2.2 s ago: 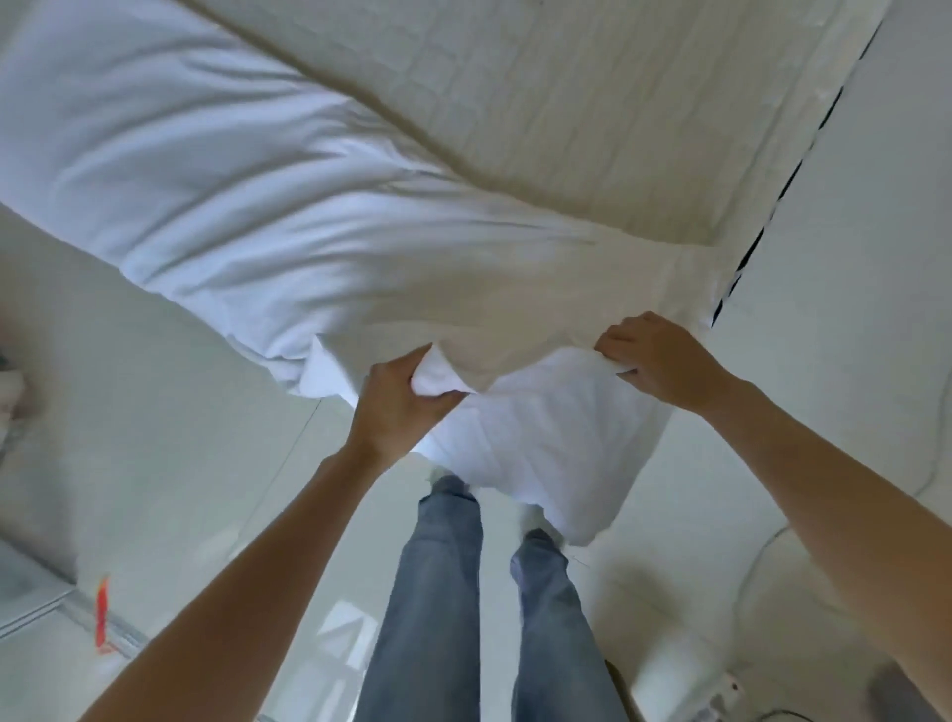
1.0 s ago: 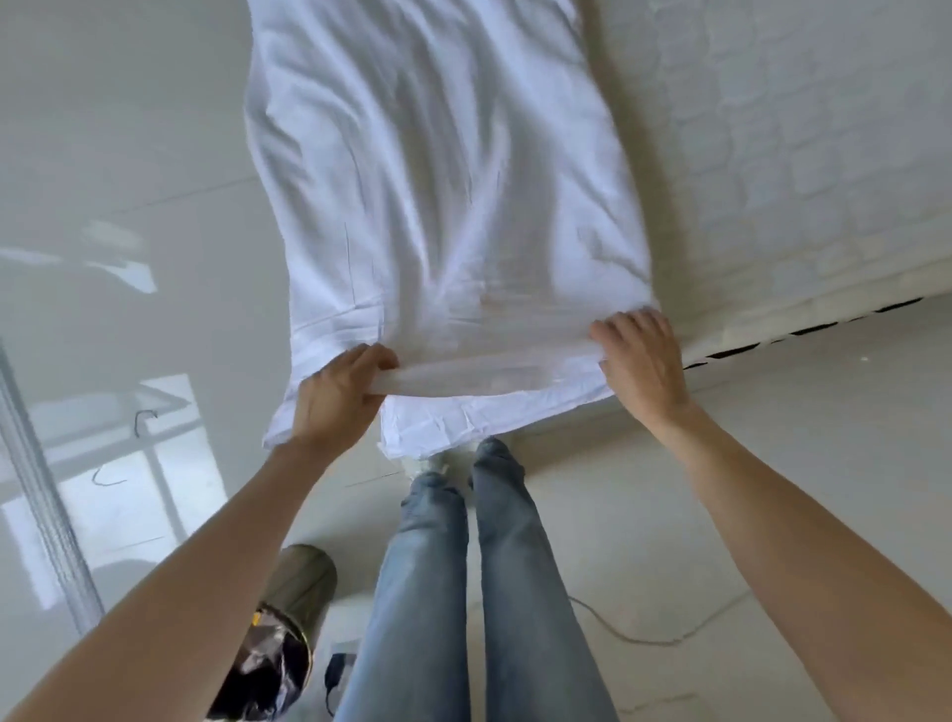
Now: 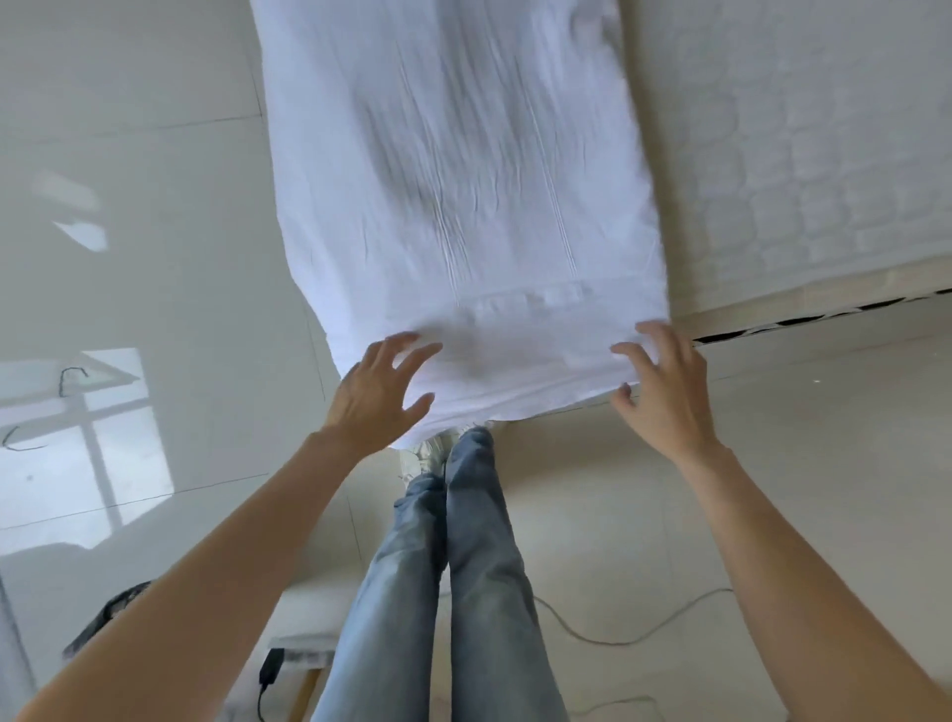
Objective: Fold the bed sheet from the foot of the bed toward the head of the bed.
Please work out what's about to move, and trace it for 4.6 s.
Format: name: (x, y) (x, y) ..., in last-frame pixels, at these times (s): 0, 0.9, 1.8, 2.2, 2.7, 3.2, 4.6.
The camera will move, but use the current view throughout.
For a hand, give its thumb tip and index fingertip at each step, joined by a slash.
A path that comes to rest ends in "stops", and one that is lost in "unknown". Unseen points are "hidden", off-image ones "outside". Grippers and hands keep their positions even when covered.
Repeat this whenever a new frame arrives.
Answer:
white bed sheet: (461, 171) (461, 171) (437, 37) outside (500, 63) (500, 63) outside
left hand: (427, 395)/(434, 346) (530, 334)/(526, 284) (636, 215)/(676, 209) (801, 112)/(829, 99) (799, 166)/(819, 113) (529, 232)/(552, 193) (357, 219)/(399, 237)
right hand: (633, 388)/(620, 353) (641, 293)/(665, 246) (671, 280)/(702, 264) (868, 190)/(913, 205) (871, 175)/(904, 126) (598, 271)/(608, 237) (491, 352)/(503, 344)

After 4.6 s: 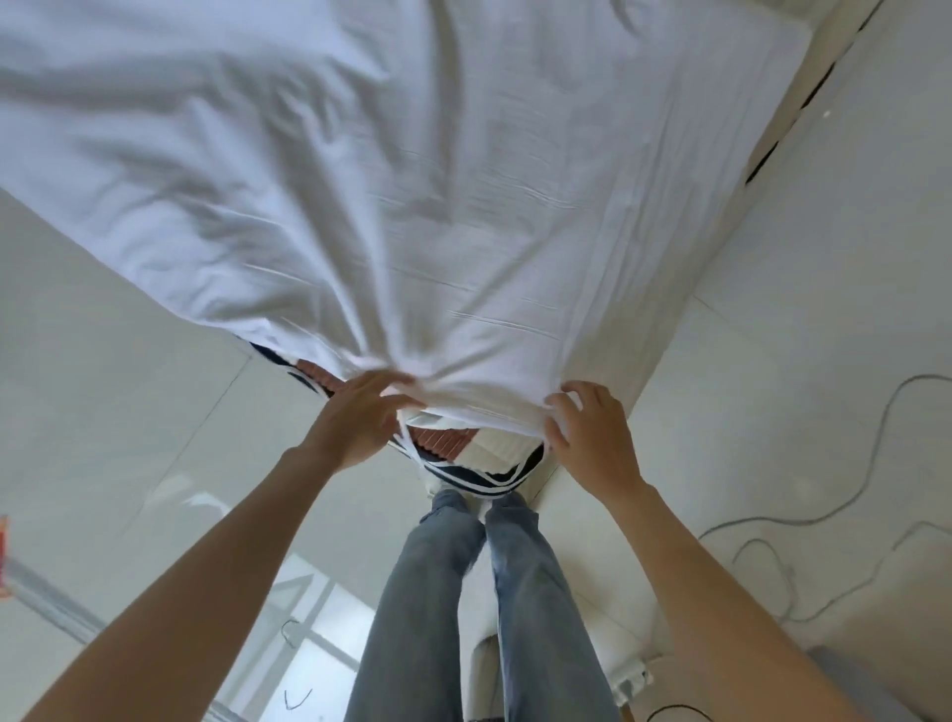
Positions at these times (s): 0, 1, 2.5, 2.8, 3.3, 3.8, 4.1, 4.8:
white bed sheet: (357, 171) outside outside outside outside outside outside outside
left hand: (385, 416)/(421, 403) outside outside outside outside outside outside outside
right hand: (549, 421)/(552, 407) outside outside outside outside outside outside outside

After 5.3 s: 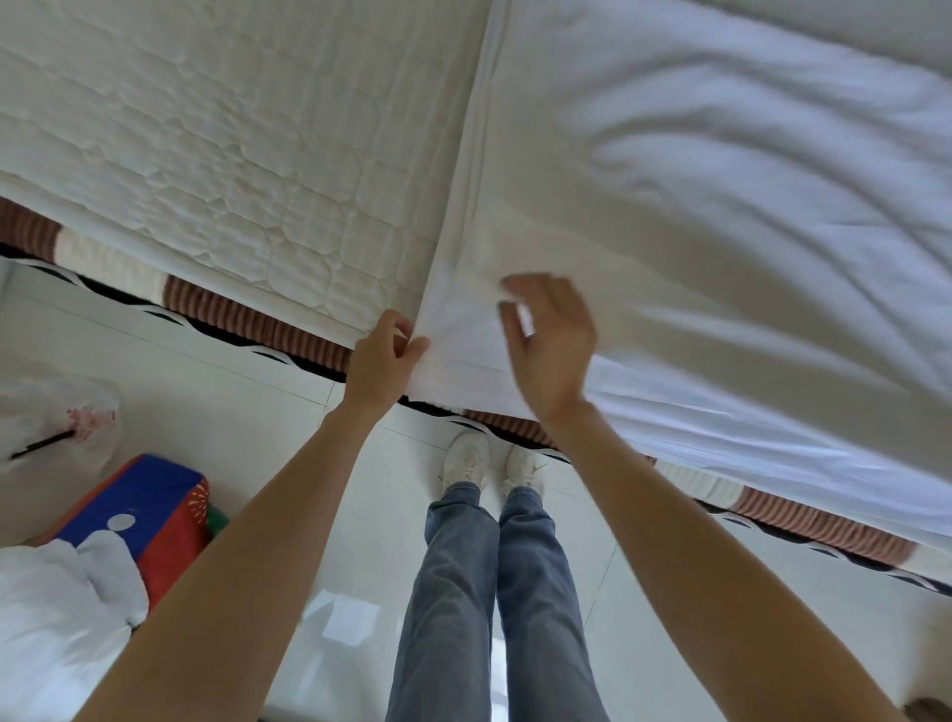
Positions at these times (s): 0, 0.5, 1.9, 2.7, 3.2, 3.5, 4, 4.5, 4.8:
white bed sheet: (729, 260) (699, 273) (733, 184) (700, 165) (680, 154) (679, 159) (713, 188) (763, 209) (817, 240)
left hand: (425, 337)/(409, 335) (444, 348)/(425, 340) (497, 85)/(479, 93) outside outside outside (508, 101)/(470, 90) (525, 245)/(522, 213) (574, 205)/(580, 183)
right hand: (513, 292)/(508, 282) (453, 372)/(446, 371) (588, 93)/(587, 76) (596, 49)/(598, 35) (586, 12)/outside (625, 21)/outside (605, 115)/(601, 92) (511, 148)/(541, 145) (628, 215)/(650, 209)

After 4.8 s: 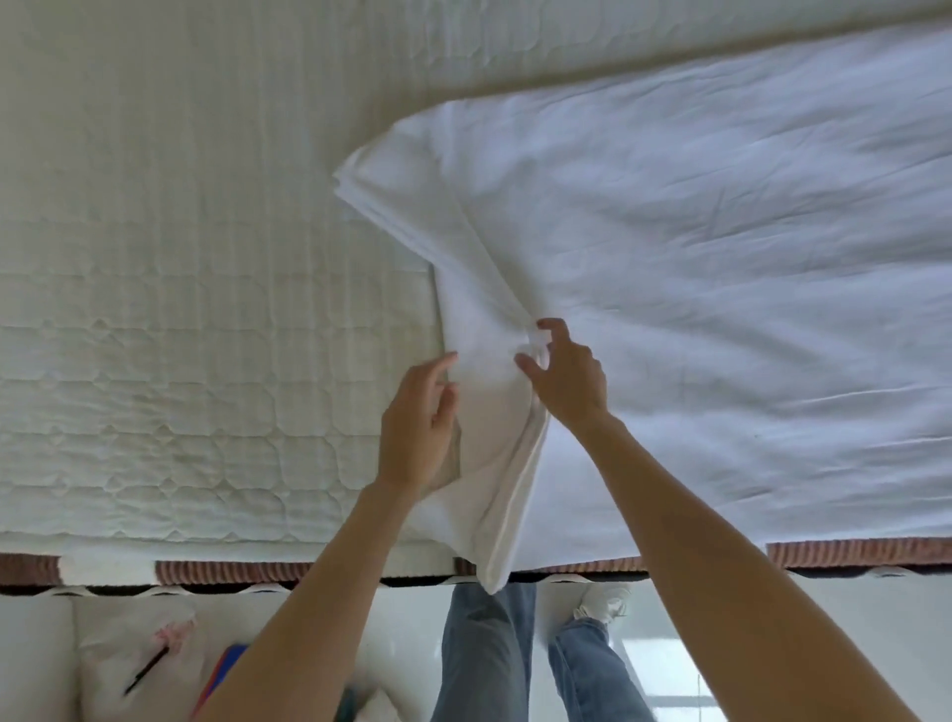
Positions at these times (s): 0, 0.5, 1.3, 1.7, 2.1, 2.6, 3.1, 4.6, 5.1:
white bed sheet: (714, 313) (729, 318) outside outside outside outside outside outside outside
left hand: (455, 384)/(456, 356) (521, 282)/(530, 275) outside outside outside outside outside outside outside
right hand: (520, 351)/(543, 327) (612, 379)/(609, 375) outside outside outside outside outside outside outside

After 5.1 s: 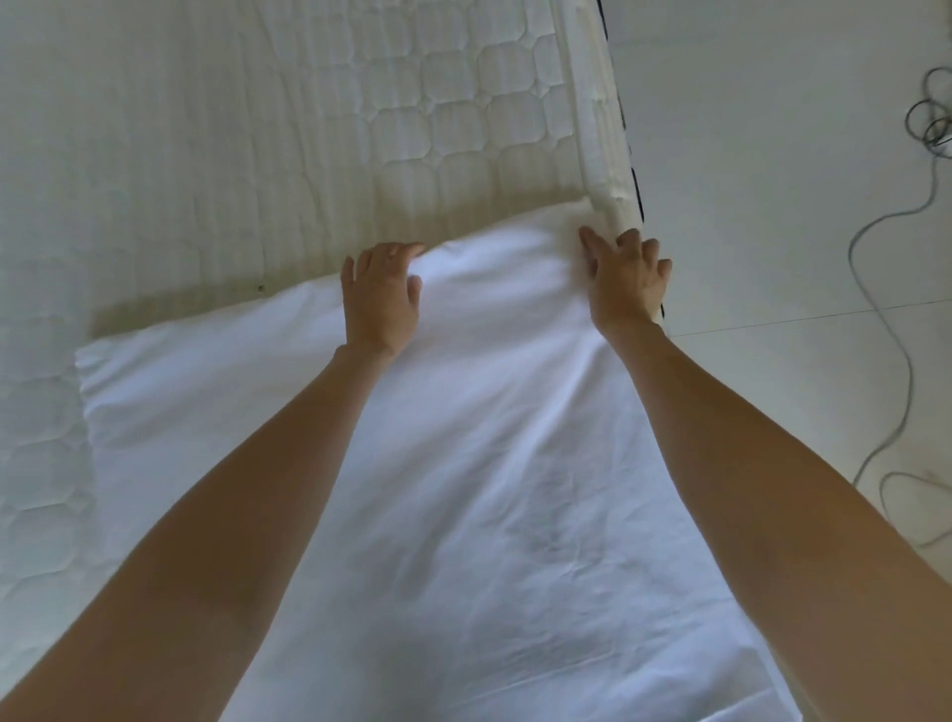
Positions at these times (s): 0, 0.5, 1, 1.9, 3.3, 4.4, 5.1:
white bed sheet: (431, 514) (426, 514) (400, 514) outside outside outside outside
left hand: (411, 275)/(416, 247) (251, 434)/(220, 384) (181, 373)/(166, 352) outside outside (585, 550)/(571, 509) (711, 683)/(679, 586)
right hand: (606, 262)/(591, 230) (371, 388)/(356, 362) (423, 310)/(419, 284) outside outside (701, 456)/(694, 445) (713, 628)/(705, 566)

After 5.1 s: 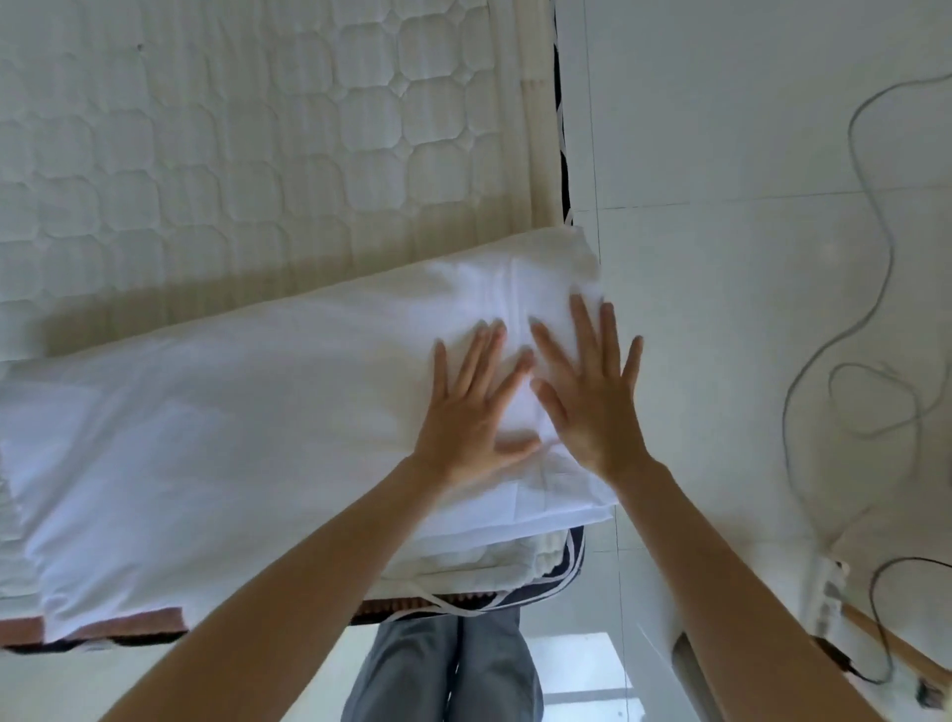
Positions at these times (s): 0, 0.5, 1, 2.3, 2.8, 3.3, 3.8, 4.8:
white bed sheet: (312, 432) (312, 432) (278, 475) (438, 409) (455, 405) (474, 398) (474, 398) (405, 346)
left hand: (536, 436)/(521, 352) (234, 538)/(207, 506) (90, 566)/(70, 566) (577, 466)/(559, 415) (378, 436)/(336, 395) (505, 347)/(458, 277) (394, 403)/(328, 354) (272, 341)/(288, 225)
right hand: (536, 377)/(539, 324) (343, 500)/(321, 481) (231, 560)/(214, 514) (593, 398)/(625, 341) (526, 332)/(543, 349) (548, 322)/(543, 256) (516, 369)/(505, 311) (474, 242)/(423, 74)

